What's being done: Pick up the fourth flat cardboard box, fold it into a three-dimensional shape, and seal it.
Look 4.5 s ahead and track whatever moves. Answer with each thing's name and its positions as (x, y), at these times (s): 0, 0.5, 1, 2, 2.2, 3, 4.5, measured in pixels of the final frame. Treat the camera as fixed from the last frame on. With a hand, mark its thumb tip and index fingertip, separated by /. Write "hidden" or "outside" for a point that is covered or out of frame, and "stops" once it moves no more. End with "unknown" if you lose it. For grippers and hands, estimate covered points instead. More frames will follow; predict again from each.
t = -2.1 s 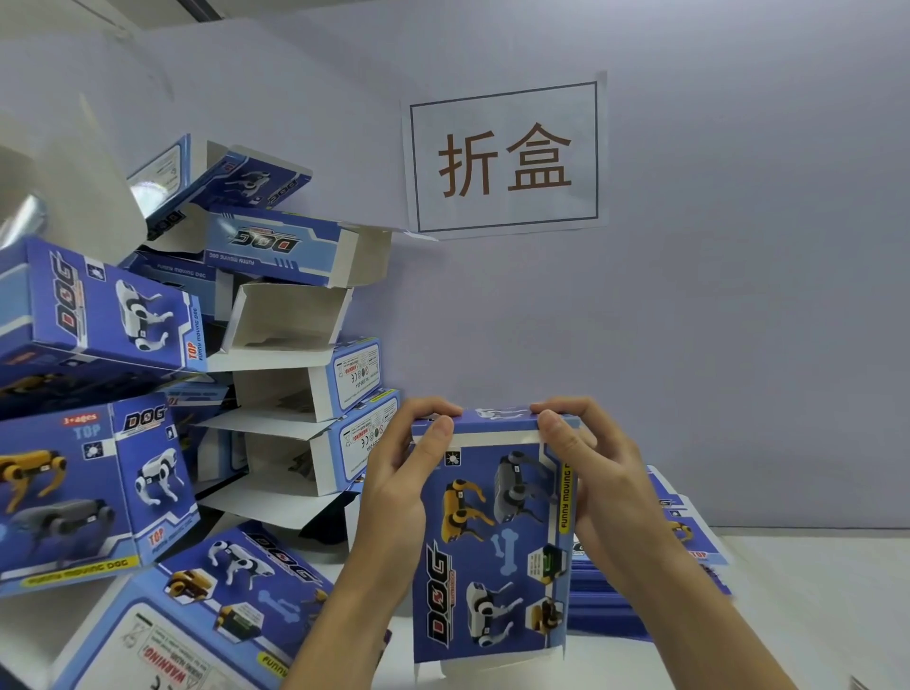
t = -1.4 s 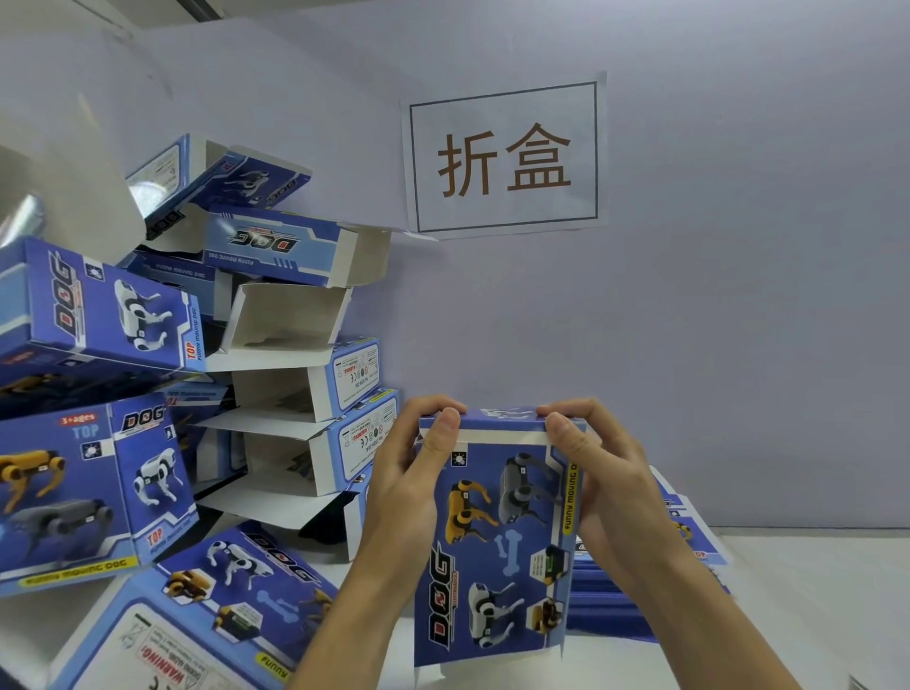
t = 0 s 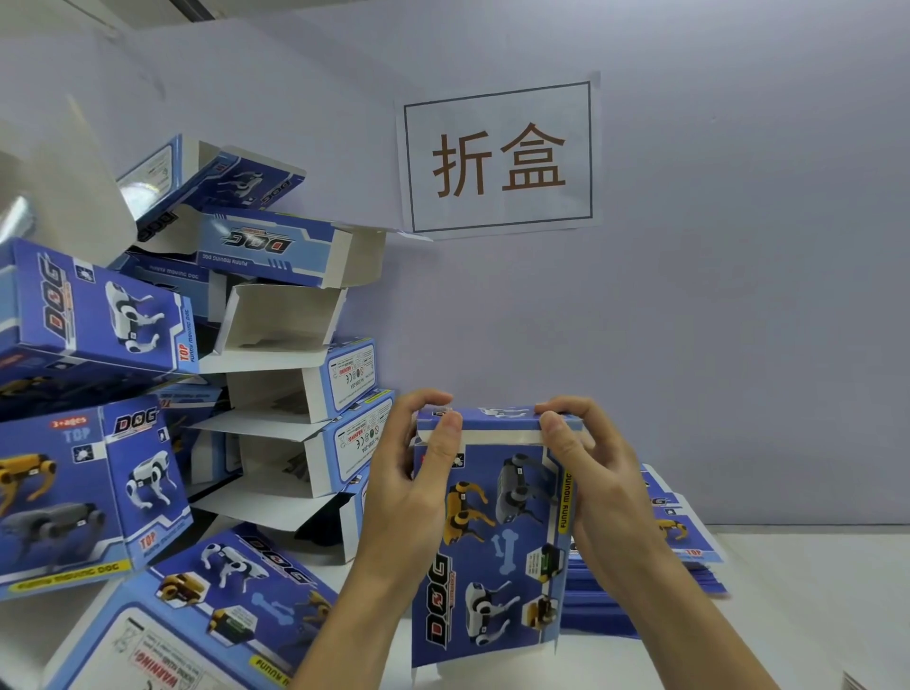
left hand: (453, 422)/(458, 406) (460, 435)/(460, 406) (450, 438)/(450, 407) (456, 429)/(470, 423) (456, 419)/(467, 410) (458, 412)/(478, 415) (452, 419)/(478, 408)
right hand: (544, 413)/(536, 414) (545, 418)/(533, 419) (540, 425)/(529, 421) (552, 437)/(543, 431) (550, 433)/(535, 427) (532, 413)/(549, 394) (536, 433)/(540, 390)

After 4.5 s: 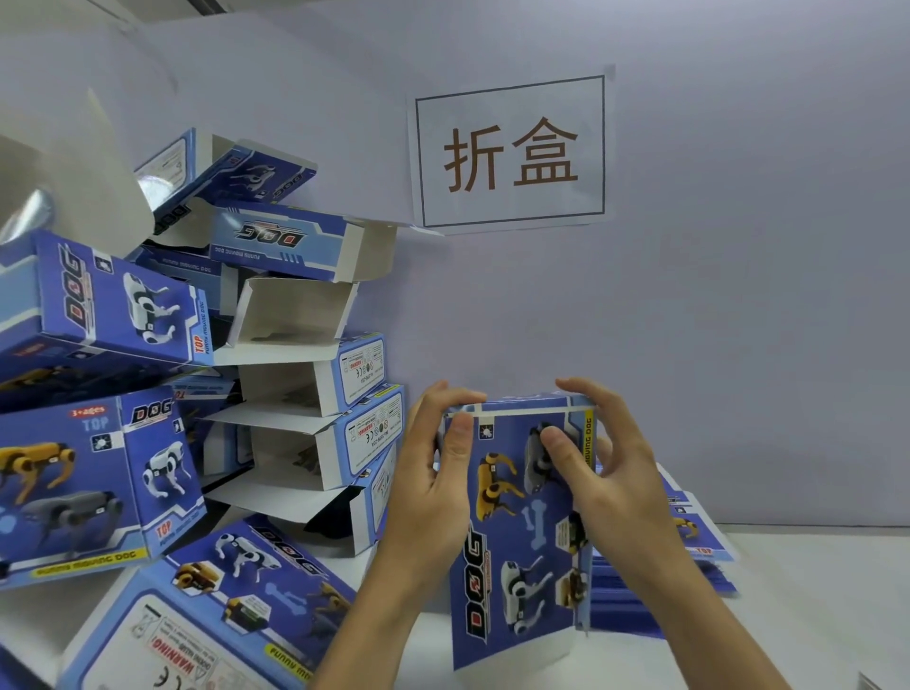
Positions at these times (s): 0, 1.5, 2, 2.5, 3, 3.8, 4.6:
blue robot dog cardboard box: (520, 529) (422, 408) (516, 388) (500, 562) (518, 595) (514, 607) (516, 610)
left hand: (467, 414)/(493, 402) (316, 391)/(299, 421) (432, 416)/(404, 433) (451, 410)/(427, 381) (492, 455)/(445, 427) (442, 504)/(444, 480) (440, 485)/(446, 443)
right hand: (550, 429)/(554, 385) (477, 486)/(477, 549) (554, 400)/(544, 418) (534, 494)/(521, 445) (509, 482)/(544, 420) (532, 487)/(546, 457) (544, 495)/(531, 451)

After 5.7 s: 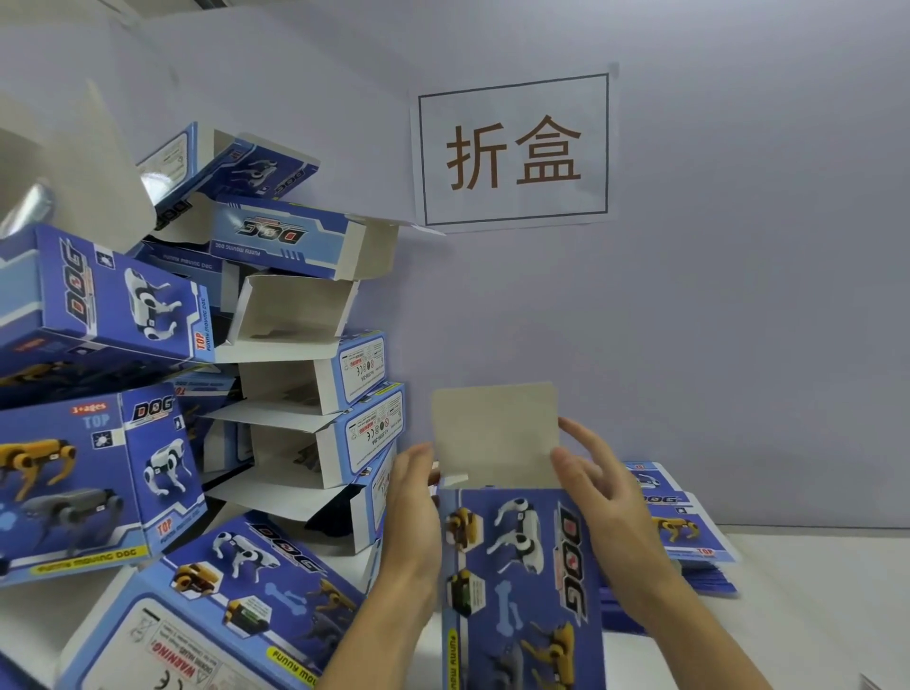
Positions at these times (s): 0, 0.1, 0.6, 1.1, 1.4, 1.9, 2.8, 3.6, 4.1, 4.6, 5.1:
blue robot dog cardboard box: (520, 590) (542, 576) (535, 603) (565, 618) (559, 617) (542, 595) (519, 580) (531, 604) (536, 597) stops
left hand: (429, 446)/(448, 442) (431, 434)/(453, 436) (447, 446)/(454, 440) (490, 462)/(488, 437) (490, 470)/(489, 447) (443, 443)/(431, 423) (449, 446)/(469, 475) (471, 477)/(462, 430) (481, 472)/(482, 476) (489, 480)/(491, 474) (491, 480)/(498, 485)
right hand: (552, 445)/(553, 412) (581, 416)/(564, 400) (561, 420)/(508, 466) (538, 458)/(528, 440) (536, 466)/(527, 443) (538, 428)/(505, 448) (538, 482)/(526, 464) (563, 487)/(557, 445) (569, 463)/(545, 475) (556, 485)/(538, 479) (550, 487)/(542, 483)

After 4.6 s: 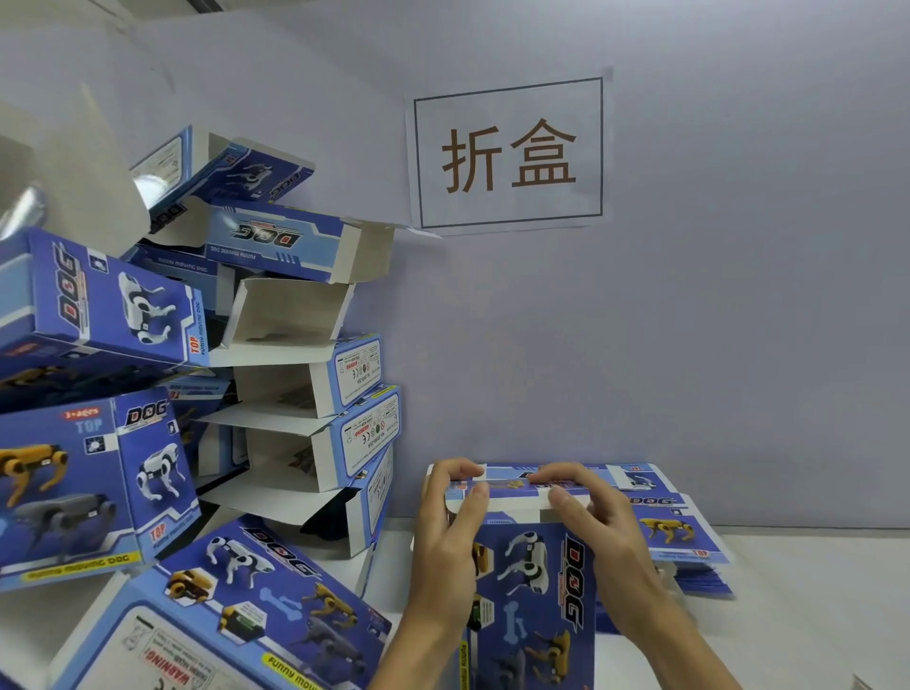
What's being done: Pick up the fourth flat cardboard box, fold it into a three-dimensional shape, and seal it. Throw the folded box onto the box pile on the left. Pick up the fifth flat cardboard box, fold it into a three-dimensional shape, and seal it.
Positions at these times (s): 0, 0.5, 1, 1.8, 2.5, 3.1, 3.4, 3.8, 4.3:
blue robot dog cardboard box: (529, 598) (530, 597) (549, 563) (491, 201) hidden hidden hidden hidden hidden
blue robot dog cardboard box: (648, 509) (648, 509) (648, 509) (648, 509) (563, 514) (580, 479) (573, 406) (523, 458) (527, 472)
left hand: (484, 483)/(486, 477) (486, 483)/(493, 488) (537, 507)/(494, 467) (447, 248)/(414, 224) (505, 566)/(491, 515) (504, 489)/(486, 455) (476, 444)/(434, 413) (509, 461)/(444, 417) (544, 472)/(487, 419)
right hand: (551, 488)/(533, 482) (545, 490)/(537, 486) (636, 437)/(599, 442) (661, 511)/(627, 503) (548, 553)/(544, 498) (608, 519)/(590, 490) (661, 419)/(647, 417) (577, 462)/(576, 441) (547, 474)/(568, 434)

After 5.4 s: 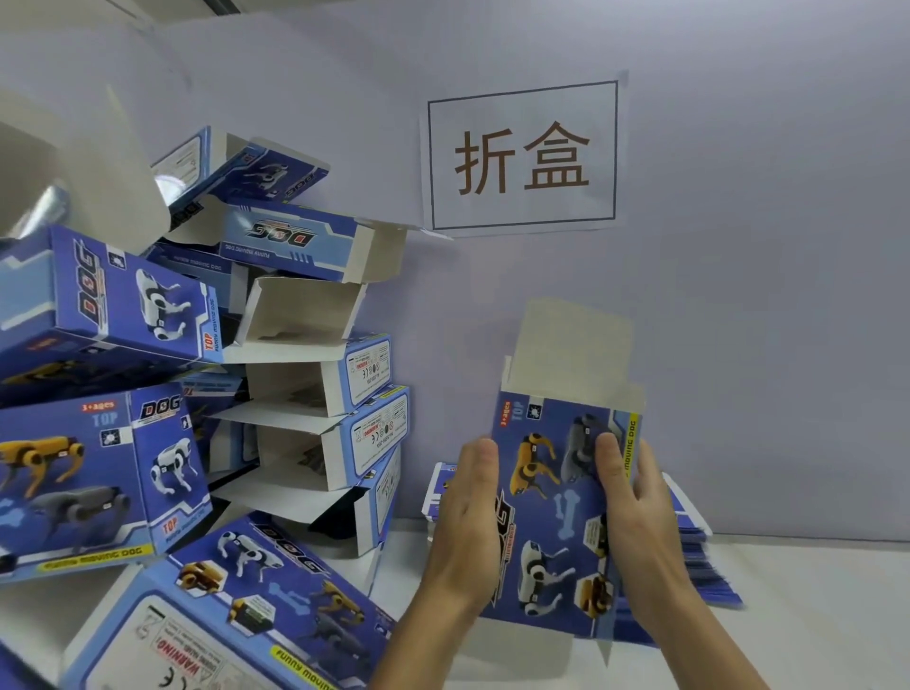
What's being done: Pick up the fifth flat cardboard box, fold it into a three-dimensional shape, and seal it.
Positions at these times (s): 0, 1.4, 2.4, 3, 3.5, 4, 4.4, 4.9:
blue robot dog cardboard box: (559, 509) (517, 537) (522, 544) (521, 549) (515, 548) (520, 547) (526, 552) (523, 558)
left hand: (496, 437)/(507, 432) (481, 416)/(434, 367) (457, 417)/(487, 418) (460, 420)/(460, 370) (447, 417)/(474, 391) (460, 410)/(472, 363) (476, 428)/(494, 396) (461, 424)/(487, 388)
right hand: (603, 442)/(597, 422) (545, 458)/(581, 377) (615, 409)/(554, 412) (576, 439)/(568, 378) (572, 440)/(564, 397) (589, 410)/(558, 385) (591, 423)/(570, 405) (572, 429)/(558, 396)

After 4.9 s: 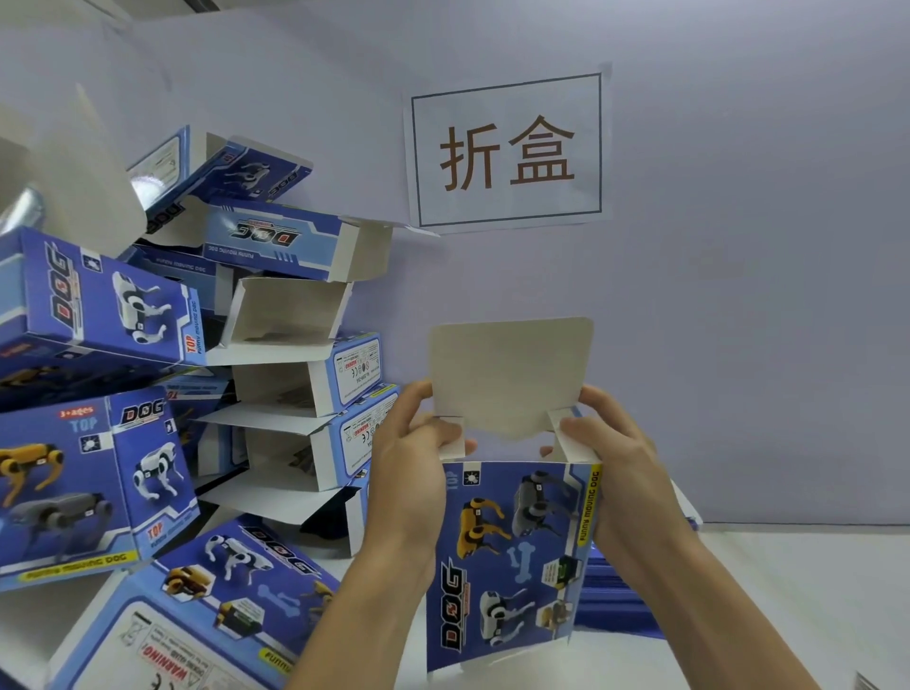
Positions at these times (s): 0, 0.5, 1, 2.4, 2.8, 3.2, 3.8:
blue robot dog cardboard box: (512, 552) (514, 549) (503, 597) (489, 585) (513, 544) (511, 542) (509, 538)
left hand: (448, 420)/(472, 384) (446, 401)/(477, 383) (491, 448)/(495, 438) (483, 425)/(487, 397) (461, 418)/(476, 372) (468, 413)/(477, 429) (427, 406)/(475, 415)
right hand: (559, 422)/(544, 390) (573, 405)/(548, 379) (549, 423)/(532, 409) (531, 440)/(531, 411) (580, 392)/(589, 374) (585, 394)/(546, 434) (586, 410)/(560, 415)

